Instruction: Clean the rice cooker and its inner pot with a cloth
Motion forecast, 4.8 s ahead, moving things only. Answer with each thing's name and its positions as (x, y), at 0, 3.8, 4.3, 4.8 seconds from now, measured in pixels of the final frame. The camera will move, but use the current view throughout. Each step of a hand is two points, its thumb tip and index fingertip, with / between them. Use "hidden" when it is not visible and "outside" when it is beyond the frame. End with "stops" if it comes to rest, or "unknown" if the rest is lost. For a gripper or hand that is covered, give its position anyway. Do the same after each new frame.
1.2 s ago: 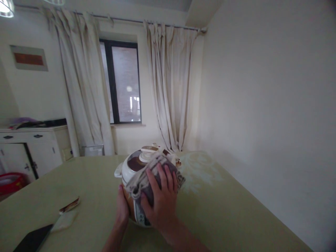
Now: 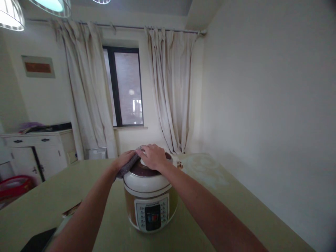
grey patterned cloth: (130, 162) hidden hidden (129, 197)
right hand: (137, 150)/(142, 151) (148, 149)/(149, 149) stops

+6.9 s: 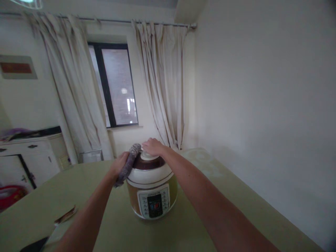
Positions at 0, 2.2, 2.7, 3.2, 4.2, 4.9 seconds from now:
grey patterned cloth: (129, 163) (139, 202) (156, 202) (168, 202) (154, 191) (124, 168)
left hand: (129, 155)/(131, 156) (150, 213)/(143, 202) unknown

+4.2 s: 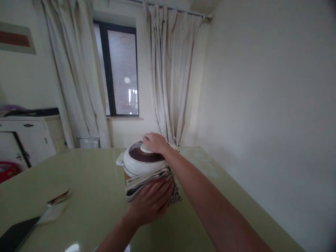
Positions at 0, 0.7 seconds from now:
grey patterned cloth: (151, 184) (123, 158)
left hand: (168, 201)/(173, 187) (122, 146)/(126, 148)

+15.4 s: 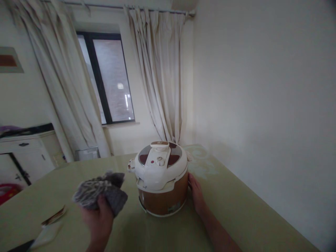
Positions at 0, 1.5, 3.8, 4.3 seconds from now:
grey patterned cloth: (102, 193) (173, 164) (187, 148) (188, 183)
left hand: (103, 191)/(100, 186) (188, 163)/(181, 158) (148, 191)/(138, 178) (148, 190)/(137, 178)
right hand: (189, 175)/(184, 171) (189, 175)/(185, 170) (186, 151)/(181, 155) (189, 192)/(192, 179)

